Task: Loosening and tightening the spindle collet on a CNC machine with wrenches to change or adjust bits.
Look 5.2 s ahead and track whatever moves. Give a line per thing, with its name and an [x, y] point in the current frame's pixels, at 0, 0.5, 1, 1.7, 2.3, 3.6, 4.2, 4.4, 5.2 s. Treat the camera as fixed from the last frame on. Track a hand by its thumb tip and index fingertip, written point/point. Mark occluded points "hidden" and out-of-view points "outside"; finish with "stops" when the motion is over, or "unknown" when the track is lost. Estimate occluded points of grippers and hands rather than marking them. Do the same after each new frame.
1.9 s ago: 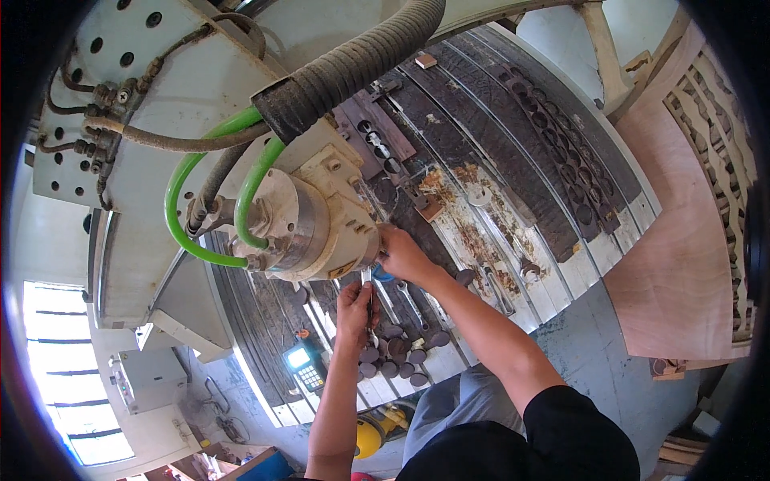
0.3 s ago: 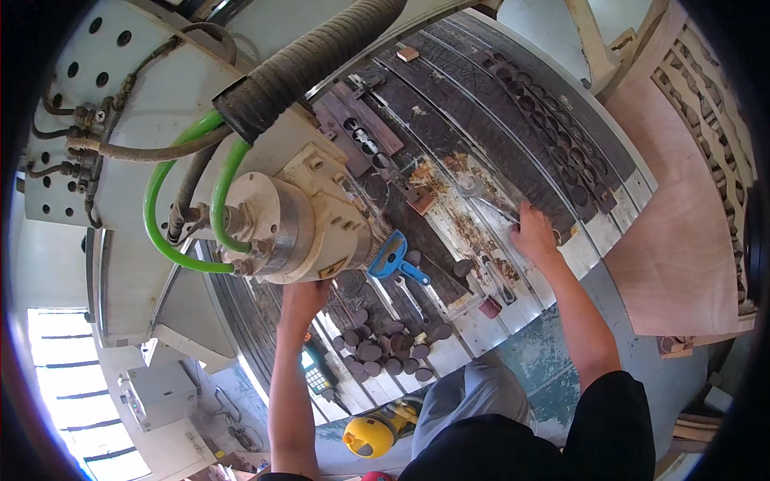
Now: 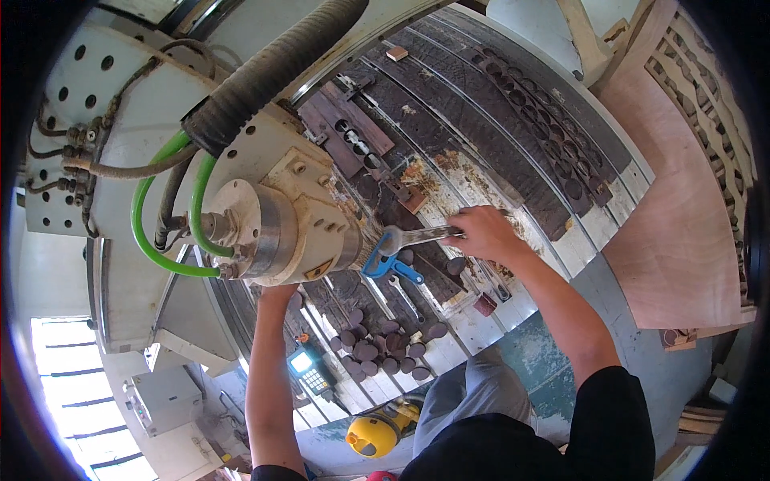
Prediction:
large shiny double open-end wrench: hidden hidden hidden hidden [397, 269] hidden [377, 276] [400, 223] [393, 315]
large worn steel open-end wrench: [436, 233] [416, 233] [413, 232] [408, 238] [378, 295] [411, 219] [400, 300] [346, 304] [503, 231]
right hand: [448, 242]/[457, 231] [426, 245]/[437, 235] [428, 241]/[436, 231] [421, 249]/[427, 236] [369, 320]/[358, 319] [432, 226]/[424, 215] [383, 321]/[381, 303] [343, 321]/[346, 304] [513, 264]/[515, 236]

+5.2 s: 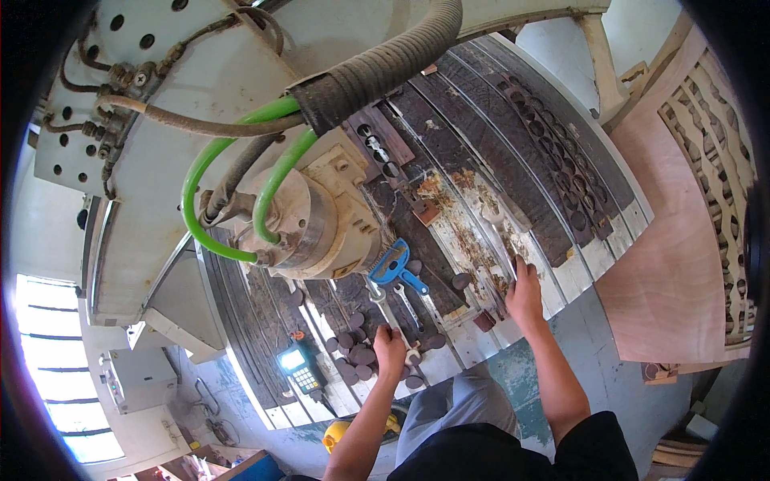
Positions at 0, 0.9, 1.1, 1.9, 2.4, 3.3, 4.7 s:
dark metal collet nut: hidden hidden hidden [359, 319] [310, 389] [275, 465] hidden
left hand: [393, 328]/[390, 327] [370, 258]/[356, 249] [370, 264]/[359, 255] [346, 323]/[349, 312] [291, 391]/[303, 380] [275, 470]/[266, 455] [388, 255]/[369, 249]
right hand: [513, 285]/[518, 259] [375, 258]/[369, 243] [379, 261]/[375, 245] [403, 248]/[402, 245] [419, 342]/[416, 333] [306, 480]/[298, 477] [395, 253]/[392, 245]

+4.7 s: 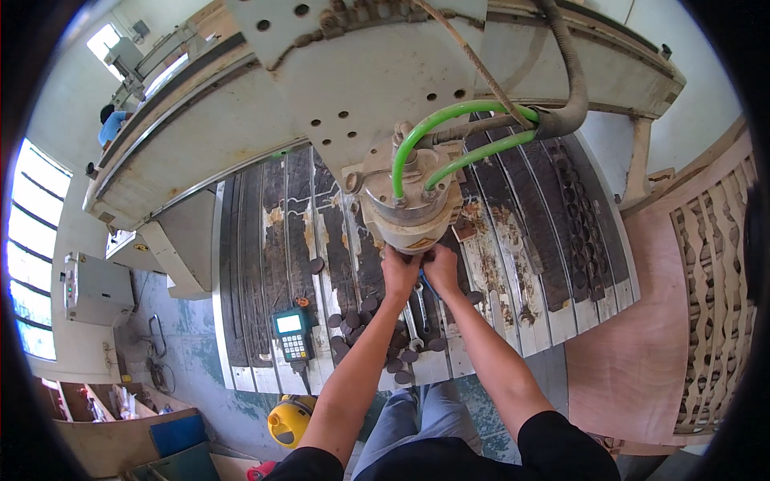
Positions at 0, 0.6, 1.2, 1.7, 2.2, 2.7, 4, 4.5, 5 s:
left hand: [420, 254]/[404, 243] [417, 264]/[407, 252] [413, 276]/[407, 262] [410, 272]/[403, 256] [414, 271]/[411, 254] [403, 272]/[401, 258] [401, 271]/[399, 262] stops

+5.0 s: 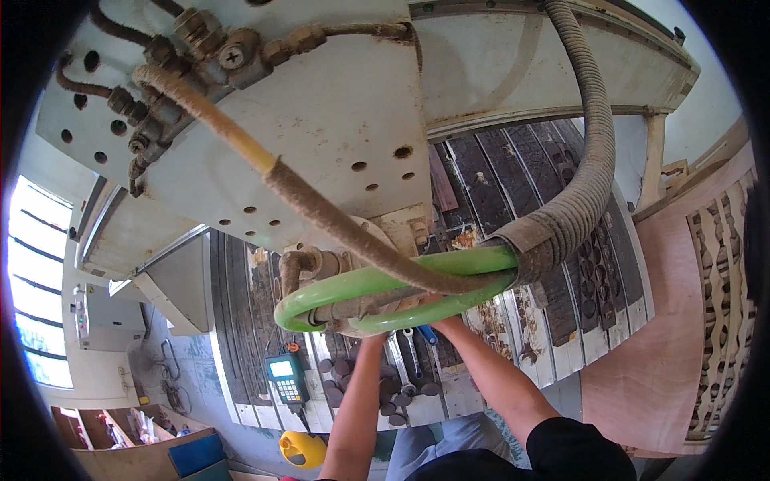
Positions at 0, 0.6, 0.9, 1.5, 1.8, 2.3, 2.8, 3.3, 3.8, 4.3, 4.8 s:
left hand: [388, 309]/[379, 297] [393, 301]/[382, 281] [394, 283]/[386, 265] [399, 281]/[386, 264] [394, 281]/[383, 261] [400, 290]/[390, 270] [400, 289]/[392, 268] [400, 285]/[390, 265] [394, 280]/[390, 265] [393, 283]/[385, 268] [398, 285]/[388, 266]
right hand: [395, 303]/[395, 286] [395, 298]/[388, 277] [409, 296]/[405, 274] [417, 300]/[407, 271] [425, 286]/[419, 258] [409, 294]/[404, 281] [390, 286]/[392, 280] [391, 283]/[391, 280] [385, 286]/[384, 276] stops

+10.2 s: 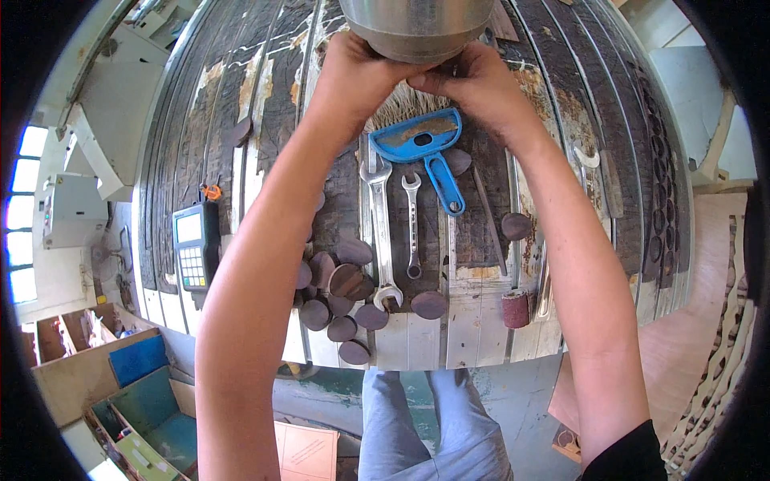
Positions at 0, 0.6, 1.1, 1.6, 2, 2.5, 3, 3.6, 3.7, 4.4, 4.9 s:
dark round wooden disc: [430, 304] [430, 304] [449, 133] [419, 82] [424, 81] [417, 87] [418, 99] [431, 106] [426, 110] [417, 85] [413, 97]
left hand: [436, 63]/[423, 35] [434, 61]/[419, 32] [438, 59]/[427, 20] [430, 50]/[414, 12] [432, 50]/[416, 15] [434, 47]/[421, 16] [438, 50]/[429, 25] [440, 59]/[428, 19] [434, 57]/[426, 20] [433, 50]/[419, 20] [439, 60]/[426, 22]
right hand: [411, 85]/[410, 63] [436, 281]/[446, 252] [442, 139]/[441, 135] [430, 86]/[421, 83] [437, 89]/[427, 88] [433, 85]/[422, 80] [433, 87]/[423, 82] [444, 105]/[437, 101] [434, 110]/[428, 106] [431, 90]/[420, 86] [431, 98]/[416, 96]

